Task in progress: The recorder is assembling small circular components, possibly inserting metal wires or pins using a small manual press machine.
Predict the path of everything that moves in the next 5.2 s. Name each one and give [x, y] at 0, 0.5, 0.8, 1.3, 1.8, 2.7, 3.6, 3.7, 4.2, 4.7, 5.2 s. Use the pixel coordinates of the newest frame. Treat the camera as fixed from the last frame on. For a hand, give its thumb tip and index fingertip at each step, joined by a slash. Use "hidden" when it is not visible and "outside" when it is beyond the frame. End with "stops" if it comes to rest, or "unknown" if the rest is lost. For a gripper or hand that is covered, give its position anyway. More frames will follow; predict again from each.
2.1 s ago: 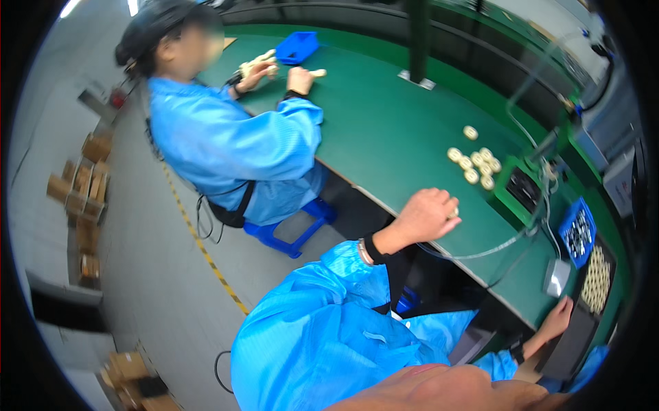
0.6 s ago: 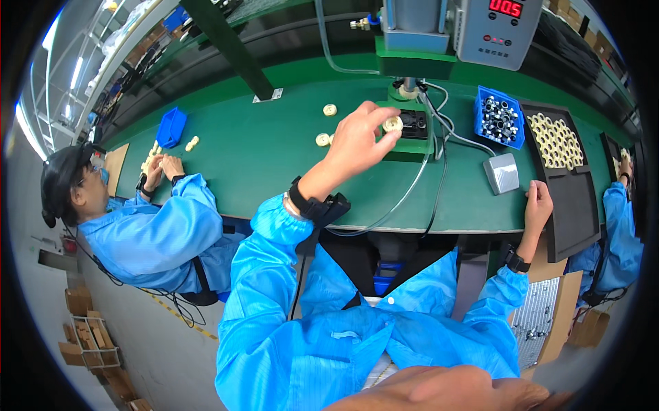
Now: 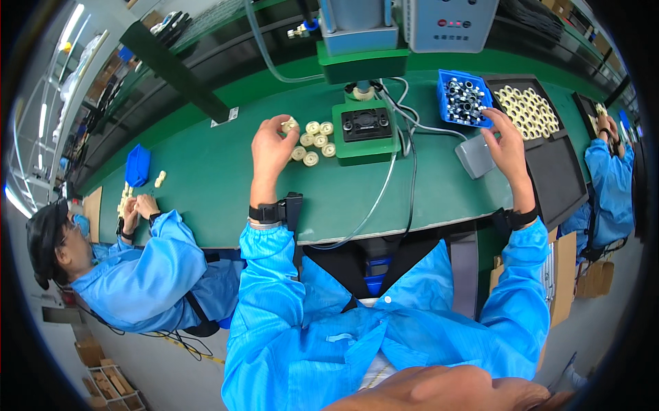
cream plastic wheel: [289, 125] [292, 136] [296, 140] [301, 140] [297, 141] [293, 145] [309, 132] [310, 133] [310, 135] [306, 135] [314, 133]
cream plastic wheel: [364, 92] [364, 92] [364, 92] [365, 101] [457, 103] hidden hidden hidden hidden hidden hidden
small metal bushing: hidden hidden hidden hidden hidden hidden hidden hidden hidden [453, 83] [409, 99]
left hand: [294, 128]/[285, 118] [296, 141]/[290, 128] [298, 145]/[292, 133] [303, 146]/[297, 133] [300, 147]/[296, 136] [298, 150]/[290, 140] [310, 140]/[304, 126] [313, 138]/[307, 122] [314, 143]/[305, 125] [308, 142]/[301, 125] [321, 140]/[313, 124]
right hand: [487, 128]/[488, 113] [471, 108]/[466, 92] [454, 101]/[456, 81] [366, 110]/[367, 95] [458, 109]/[462, 94] [520, 90]/[518, 84] [487, 96]/[479, 88] [489, 97]/[481, 90] [479, 93]/[476, 87] [462, 96]/[457, 79] [411, 106]/[406, 89]

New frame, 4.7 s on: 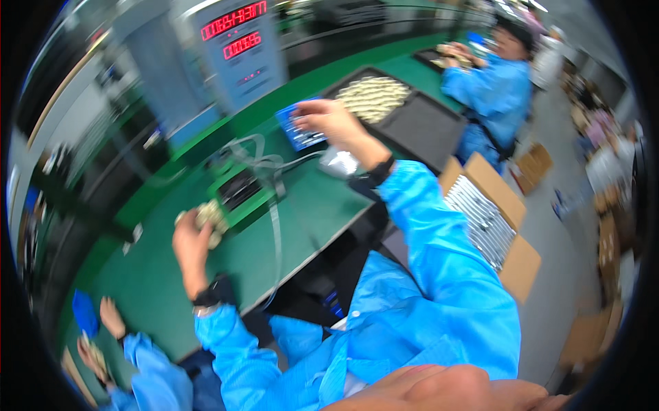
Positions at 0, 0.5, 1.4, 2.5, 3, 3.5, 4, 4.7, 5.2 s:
cream plastic wheel: [203, 219] [208, 213] [215, 205] [216, 202] [213, 211] [206, 221] [207, 217] [202, 226] [203, 225]
small metal bushing: [295, 113] [265, 146] [229, 149] [228, 143] hidden hidden hidden hidden hidden
left hand: [207, 223]/[196, 212] [215, 216]/[203, 206] [220, 213]/[210, 205] [221, 211]/[212, 205] [219, 215]/[208, 206] [214, 225]/[201, 216] [215, 221]/[204, 212] [207, 228]/[196, 226] [208, 229]/[197, 226]
right hand: [306, 119]/[298, 108] [268, 151]/[260, 140] [252, 153]/[233, 140] [245, 146]/[227, 145] [271, 151]/[256, 145] [339, 181]/[331, 151] [330, 178]/[332, 150] [328, 181]/[326, 155] [326, 182]/[326, 155]

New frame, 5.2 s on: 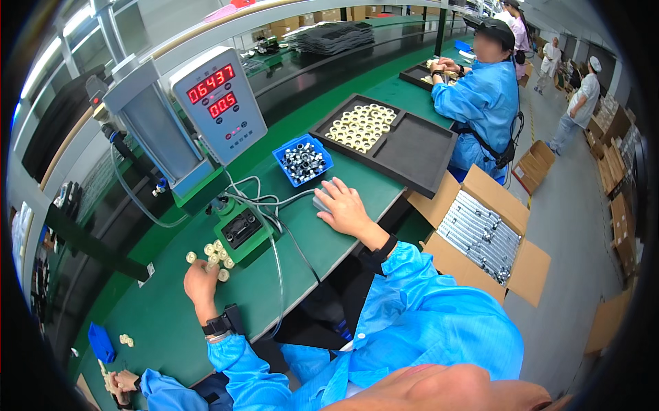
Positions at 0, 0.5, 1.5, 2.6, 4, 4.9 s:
cream plastic wheel: [210, 265] [213, 262] [215, 264] [236, 219] hidden [240, 221]
left hand: [215, 268]/[205, 266] [218, 267]/[207, 265] [219, 267]/[211, 264] [243, 224]/[230, 215] [242, 239]/[237, 224] [242, 229]/[232, 216]
right hand: [321, 216]/[318, 191] [322, 214]/[319, 189] [325, 210]/[320, 185] [327, 209]/[326, 178] [300, 169]/[296, 158] [296, 157]/[289, 150]

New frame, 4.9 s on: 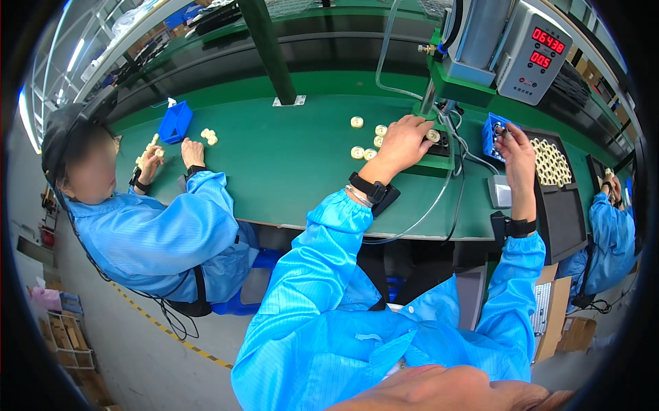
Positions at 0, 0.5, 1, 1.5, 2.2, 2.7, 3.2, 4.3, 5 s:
small metal bushing: [499, 129] [444, 114] [442, 108] [449, 133] [478, 173] [427, 177] hidden hidden hidden
left hand: [429, 142]/[431, 125] [410, 131]/[405, 119] [410, 134]/[405, 123] [421, 129]/[416, 123] [406, 130]/[400, 132] [427, 180]/[428, 175] [361, 187]/[358, 182] [358, 188]/[356, 180] unknown
right hand: [508, 135]/[506, 125] [450, 124]/[443, 112] [448, 120]/[442, 108] [455, 135]/[449, 124] [476, 178]/[480, 166] [427, 192]/[430, 170] [497, 194]/[506, 178] [491, 191]/[498, 172] [488, 189]/[499, 170]

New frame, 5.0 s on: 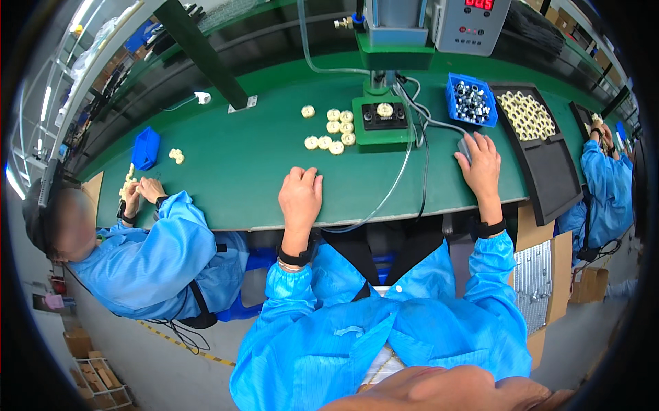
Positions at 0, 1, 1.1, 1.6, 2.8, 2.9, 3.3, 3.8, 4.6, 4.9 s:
cream plastic wheel: [384, 109] [384, 109] [387, 86] [423, 112] [531, 98] [531, 99] hidden hidden hidden hidden
right hand: [460, 157]/[469, 134] [418, 114]/[429, 82] [389, 98]/[396, 74] [420, 120]/[424, 101] [536, 99]/[533, 95] [536, 101]/[532, 96] [541, 100]/[539, 90] [459, 140]/[453, 128] [461, 95]/[461, 91] [460, 95]/[459, 92]

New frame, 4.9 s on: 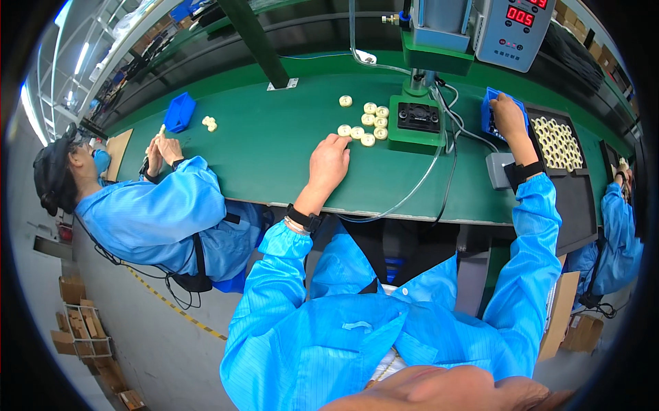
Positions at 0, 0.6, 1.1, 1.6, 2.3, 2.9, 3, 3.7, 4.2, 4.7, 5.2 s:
small metal bushing: hidden hidden hidden hidden [441, 125] [446, 124] [445, 124] [445, 125] [448, 125] [439, 124] [465, 123]
cream plastic wheel: [357, 133] [357, 133] [357, 133] [357, 133] [344, 131] [348, 129] [347, 129] [355, 121] [350, 118] [387, 119] [417, 100]
left hand: [347, 151]/[349, 141] [376, 155]/[382, 143] [430, 144]/[435, 133] [420, 153]/[425, 140] [335, 144]/[338, 124] [344, 138]/[342, 124] [343, 138]/[340, 125] [351, 129]/[352, 115] [361, 123]/[361, 107] [386, 128]/[386, 111] [417, 108]/[414, 93]
right hand: [497, 109]/[496, 106] [505, 118]/[504, 108] [464, 142]/[457, 121] [425, 146]/[418, 147] [444, 128]/[443, 128] [450, 127]/[447, 127] [450, 127]/[447, 127] [450, 128]/[447, 126] [453, 128]/[451, 127] [447, 127]/[444, 124] [472, 124]/[470, 122]

